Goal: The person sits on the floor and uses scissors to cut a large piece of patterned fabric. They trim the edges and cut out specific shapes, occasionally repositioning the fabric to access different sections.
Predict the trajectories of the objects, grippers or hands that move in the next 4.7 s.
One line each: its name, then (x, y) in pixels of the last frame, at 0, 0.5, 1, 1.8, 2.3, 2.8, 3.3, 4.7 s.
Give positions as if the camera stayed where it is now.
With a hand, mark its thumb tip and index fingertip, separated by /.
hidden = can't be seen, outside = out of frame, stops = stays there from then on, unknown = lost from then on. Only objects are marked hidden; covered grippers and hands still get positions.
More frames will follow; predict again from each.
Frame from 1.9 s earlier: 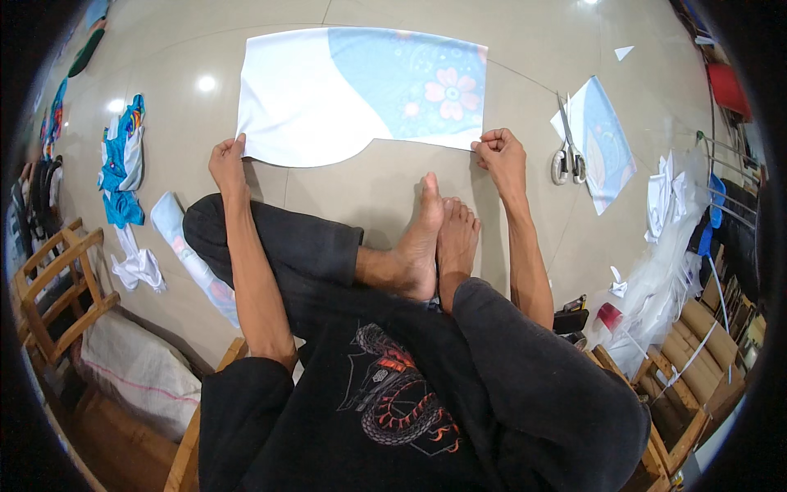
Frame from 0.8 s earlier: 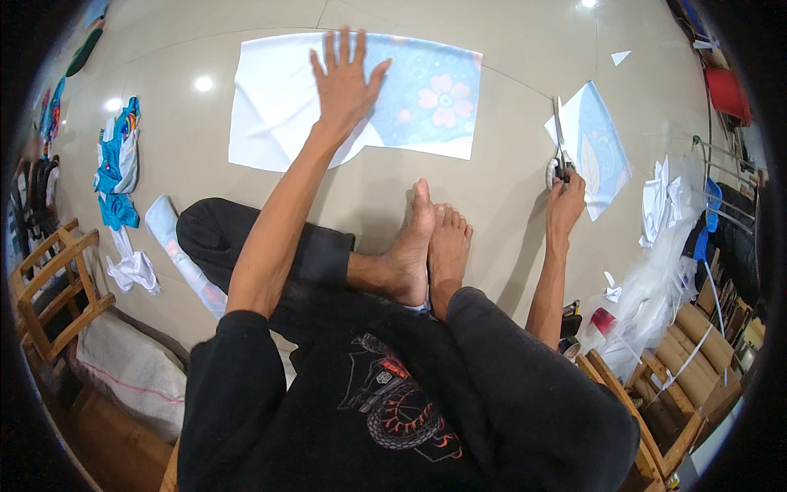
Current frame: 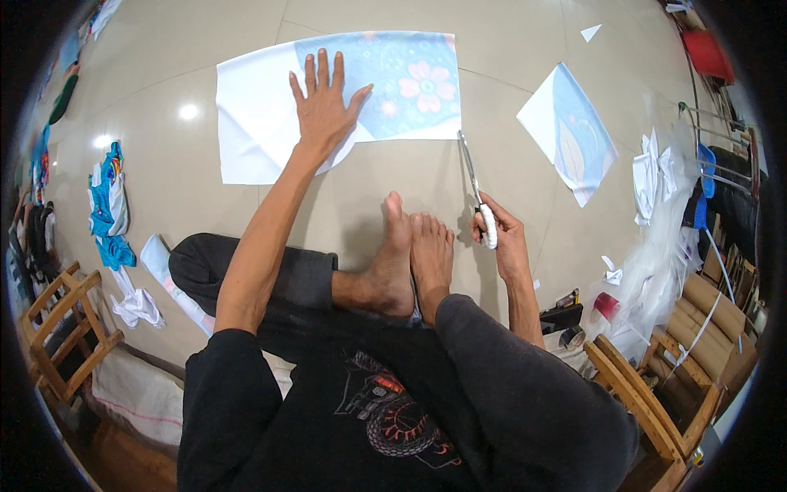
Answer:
white-handled scissors: (477, 197) (474, 201) (427, 197) (391, 171) (393, 174) (392, 167) (379, 153) (328, 120)
right hand: (479, 218)/(479, 194) (477, 224)/(479, 199) (449, 210)/(429, 200) (404, 188)/(400, 169) (403, 191)/(401, 169) (403, 184)/(401, 167) (394, 172)/(392, 152) (342, 138)/(350, 125)

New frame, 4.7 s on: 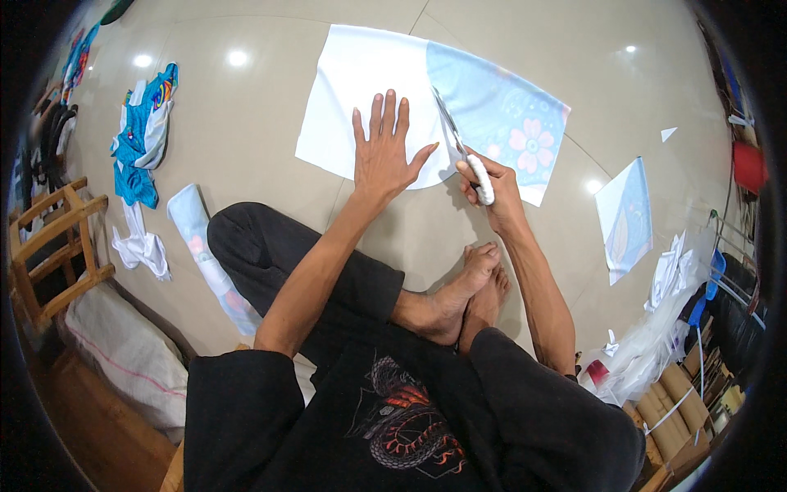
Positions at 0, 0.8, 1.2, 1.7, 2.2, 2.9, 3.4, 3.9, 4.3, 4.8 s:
white-handled scissors: (461, 148) (439, 123) (432, 122) (424, 104) (421, 88) (508, 178) (547, 229) (567, 269) (536, 279) (515, 240)
blue fabric with pink flower print: hidden (473, 113) (476, 116) (480, 115) (492, 115) (492, 113) (492, 113) (502, 126) (535, 125) (554, 136)
large white fabric offcut: hidden hidden hidden hidden (366, 100) (265, 123) (677, 259) (666, 280) stops
right hand: (458, 166)/(460, 151) (429, 139)/(437, 128) (422, 141)/(429, 125) (418, 119)/(423, 105) (406, 99)/(415, 90) (512, 197)/(510, 172) (543, 236)/(546, 218) (556, 275)/(563, 263) (537, 294)/(529, 275) (527, 260)/(505, 244)

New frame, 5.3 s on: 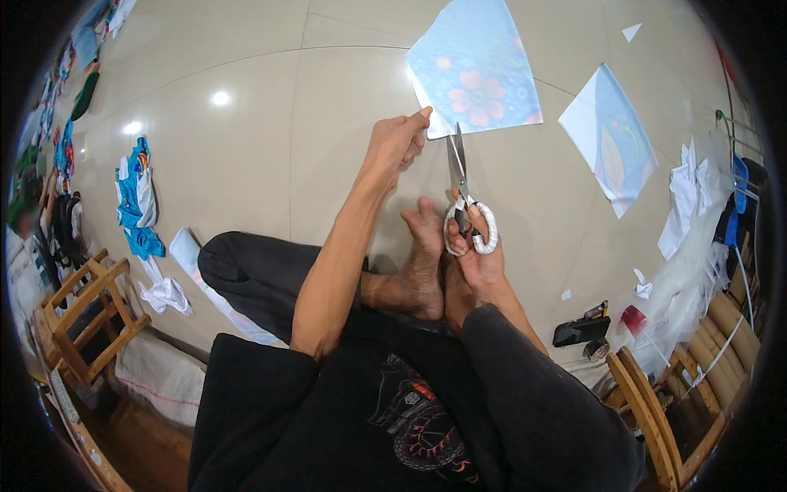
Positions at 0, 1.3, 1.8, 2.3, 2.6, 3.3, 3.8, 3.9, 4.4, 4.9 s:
white-handled scissors: (464, 193) (460, 186) (456, 192) (451, 183) (451, 182) (456, 183) (467, 168) (466, 166) (469, 161) (459, 143)
left hand: (428, 111)/(428, 131) (440, 118)/(434, 133) (438, 126)/(429, 140) stops
right hand: (473, 206)/(453, 192) (476, 203)/(451, 189) (455, 209)/(447, 192) (446, 199)/(445, 182) (445, 199)/(445, 182) (451, 200)/(453, 183) (467, 186)/(460, 168) (467, 186)/(462, 167) (468, 182)/(464, 163) (458, 163)/(455, 145)

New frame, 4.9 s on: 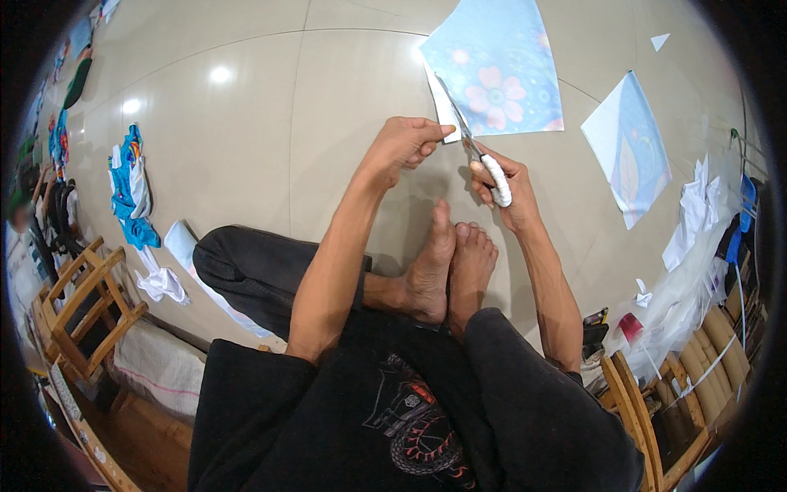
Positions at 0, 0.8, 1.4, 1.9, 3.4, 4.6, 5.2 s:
white-handled scissors: (473, 144) (463, 117) (457, 107) (558, 217) (638, 255) (622, 264) (622, 264)
blue fabric with pink flower print: (494, 71) (499, 67) (496, 64) (200, 197) stops
blue fabric with leaf print: (627, 146) (627, 146) (627, 146) (627, 146) (546, 97) (436, 103) (441, 103)
narrow white fabric strip: (444, 111) (445, 111) (442, 109) (664, 168) hidden hidden hidden
left hand: (452, 129)/(442, 140) (454, 131)/(441, 143) (449, 132)/(443, 143) (624, 192)/(626, 149) (511, 143)/(511, 98) (410, 169)/(392, 129) (362, 151)/(342, 138)
right hand: (471, 167)/(469, 145) (467, 140)/(462, 124) (460, 126)/(456, 113) (550, 222)/(541, 199) (614, 246)/(624, 243) (517, 128)/(532, 120) (524, 179)/(529, 183)

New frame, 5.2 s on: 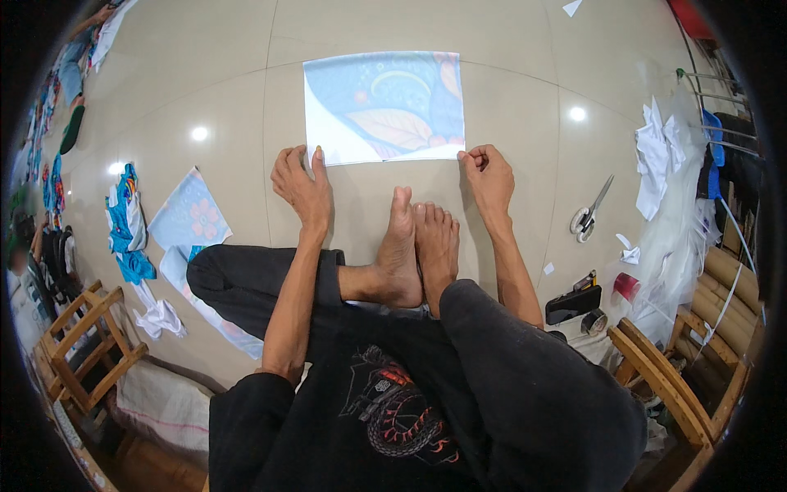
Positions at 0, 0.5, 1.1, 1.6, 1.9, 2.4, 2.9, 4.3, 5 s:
left hand: (323, 155)/(307, 148) (321, 154)/(313, 162) (315, 154)/(310, 161) (317, 156)/(312, 161) (317, 156)/(312, 159) (317, 156)/(310, 161) (317, 156)/(312, 161) (317, 158)/(311, 162) (371, 106)/(345, 74)
right hand: (467, 154)/(474, 158) (466, 150)/(472, 154) (463, 150)/(468, 156) (462, 152)/(467, 152) (464, 151)/(469, 149) (461, 155)/(469, 144) (462, 157)/(471, 144) (462, 156)/(470, 145) (461, 158)/(473, 136)

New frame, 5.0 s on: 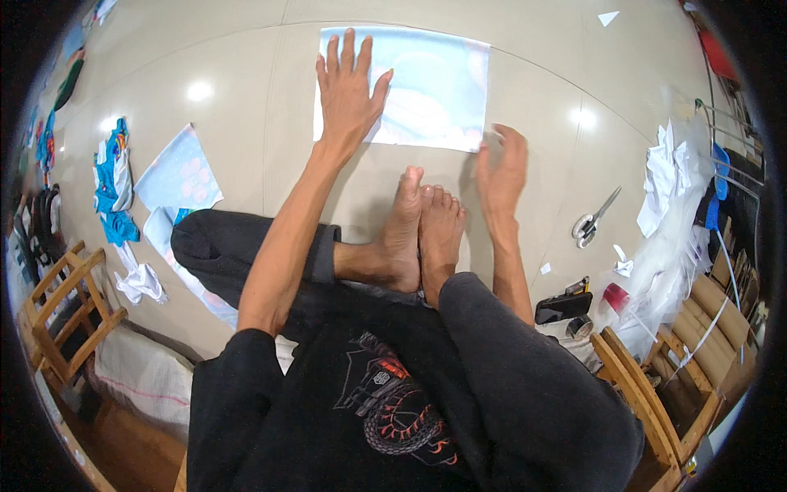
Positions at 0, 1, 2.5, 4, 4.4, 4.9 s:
white-handled scissors: (594, 220) (594, 220) (594, 220) (594, 215) (594, 225) (552, 229)
blue fabric with leaf print: (402, 89) (407, 85) (408, 84) (393, 84) (453, 66) (479, 64)
left hand: (390, 78)/(367, 41) (406, 75)/(386, 39) unknown
right hand: (477, 146)/(494, 125) (490, 138)/(495, 137) (481, 142)/(484, 145) (583, 218)/(596, 216) (593, 225)/(608, 226) (555, 241)/(553, 219)

